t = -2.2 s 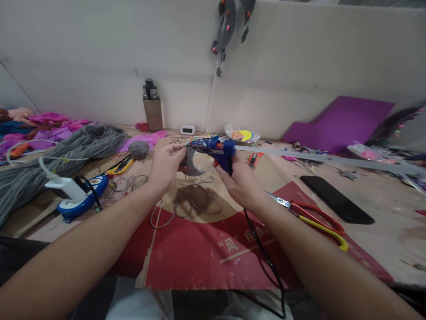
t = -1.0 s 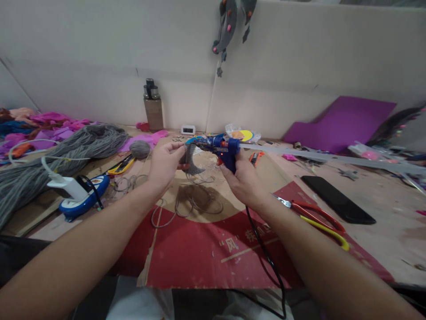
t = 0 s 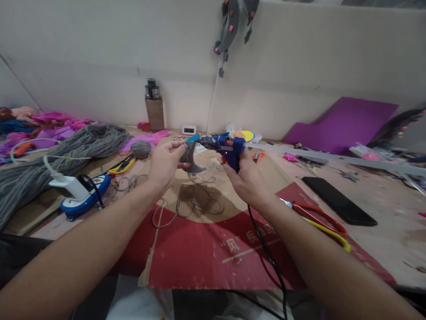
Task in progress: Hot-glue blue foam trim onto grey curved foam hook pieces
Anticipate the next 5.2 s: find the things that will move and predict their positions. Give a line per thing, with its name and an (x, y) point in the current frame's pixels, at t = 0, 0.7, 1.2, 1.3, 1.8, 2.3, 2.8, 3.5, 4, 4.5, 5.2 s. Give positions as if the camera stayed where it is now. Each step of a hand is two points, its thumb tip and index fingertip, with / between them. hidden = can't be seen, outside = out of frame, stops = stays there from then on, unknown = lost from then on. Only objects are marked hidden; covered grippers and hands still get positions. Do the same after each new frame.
blue hot glue gun: (228, 147) (231, 145) (232, 144) (232, 143) (231, 144) (232, 148) (237, 156) (246, 170) stops
grey crescent with blue tip: (189, 157) (189, 155) (188, 154) (189, 155) (190, 155) (189, 154) (191, 152) (196, 157) stops
loose grey yarn strand: (192, 198) (192, 198) (192, 198) (192, 198) (192, 198) (192, 198) (196, 185) (198, 196) stops
left hand: (189, 145)/(190, 144) (187, 143)/(187, 143) (186, 143)/(185, 143) (186, 144)/(186, 143) (186, 144)/(187, 144) (187, 143)/(186, 143) (190, 144)/(190, 142) (196, 150)/(194, 146) (196, 150)/(195, 147) (196, 146)/(195, 147) (193, 148)/(191, 149)

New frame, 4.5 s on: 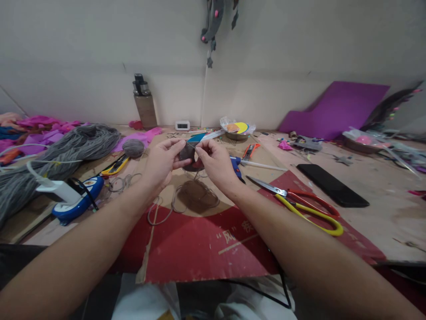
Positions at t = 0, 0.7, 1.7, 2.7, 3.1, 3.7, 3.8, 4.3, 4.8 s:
grey crescent with blue tip: (189, 153) (187, 154) (190, 155) (190, 158) (189, 161) (175, 153) (169, 150) (186, 161) (189, 160)
left hand: (186, 141)/(185, 142) (183, 144)/(182, 145) (185, 143)/(183, 146) (187, 143)/(189, 145) (187, 142)/(189, 147) (172, 133)/(175, 136) (168, 131)/(171, 133) (191, 143)/(189, 150) (187, 144)/(190, 147)

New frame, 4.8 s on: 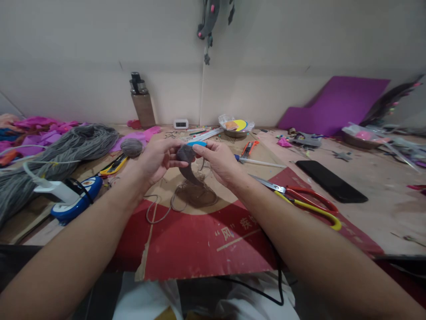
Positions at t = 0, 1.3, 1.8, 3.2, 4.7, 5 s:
blue hot glue gun: (236, 158) (236, 158) (236, 158) (236, 158) (236, 158) (227, 158)
grey crescent with blue tip: (186, 159) (196, 160) (200, 162) (188, 147) (208, 168) (195, 153)
left hand: (184, 142)/(187, 146) (192, 146)/(193, 146) (188, 145)/(190, 148) (175, 143)/(171, 144) (194, 156)/(191, 159) (179, 148)/(178, 148)
right hand: (193, 146)/(194, 153) (191, 147)/(199, 152) (193, 149)/(198, 153) (185, 167)/(191, 176) (194, 149)/(201, 157) (224, 151)/(229, 159)

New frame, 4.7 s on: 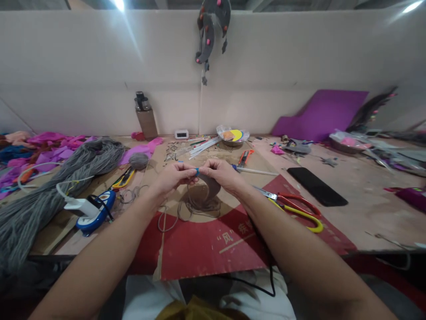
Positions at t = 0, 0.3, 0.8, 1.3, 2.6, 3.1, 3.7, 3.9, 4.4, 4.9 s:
blue hot glue gun: (234, 167) (226, 171) (235, 151) (208, 157) (204, 164) (206, 163) (210, 160) stops
grey crescent with blue tip: (210, 182) (198, 167) (195, 165) (195, 167) (193, 172) (194, 171) (193, 170) stops
left hand: (198, 172)/(196, 174) (184, 163)/(183, 164) (178, 162)/(177, 162) (179, 162)/(176, 163) (180, 160)/(178, 163) (180, 160)/(179, 162) (182, 160)/(180, 162) stops
right hand: (198, 167)/(204, 172) (223, 163)/(228, 170) (231, 164)/(231, 160) (209, 170)/(208, 162) (208, 176)/(206, 163) (209, 175)/(206, 162) (211, 173)/(209, 159) (213, 173)/(211, 160) stops

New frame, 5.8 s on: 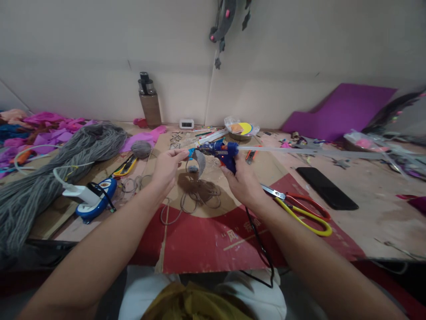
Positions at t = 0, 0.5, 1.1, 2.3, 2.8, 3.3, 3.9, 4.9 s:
blue hot glue gun: (225, 151) (235, 147) hidden (241, 161) stops
right hand: (223, 166)/(223, 149) (228, 161)/(232, 156) (220, 157)/(223, 161) (200, 147)/(201, 149) (207, 146)/(207, 148) (206, 147)/(207, 150) (205, 148)/(206, 152) (202, 151)/(202, 154)

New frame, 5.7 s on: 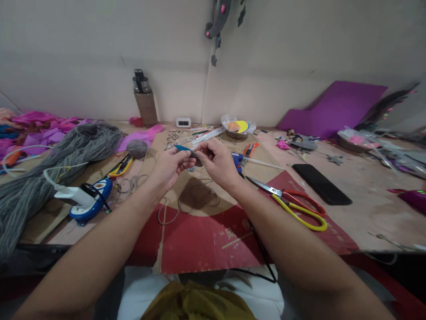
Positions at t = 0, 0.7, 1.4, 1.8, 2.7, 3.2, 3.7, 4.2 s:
grey crescent with blue tip: (194, 156) (194, 154) (192, 153) (191, 151) (194, 169) (194, 169) (198, 163) (199, 160)
left hand: (190, 153)/(190, 151) (194, 153)/(193, 150) (193, 154)/(191, 153) (195, 152)/(190, 147) (190, 158)/(194, 145) (191, 159)/(196, 145) (197, 150)/(193, 152) (200, 154)/(195, 149)

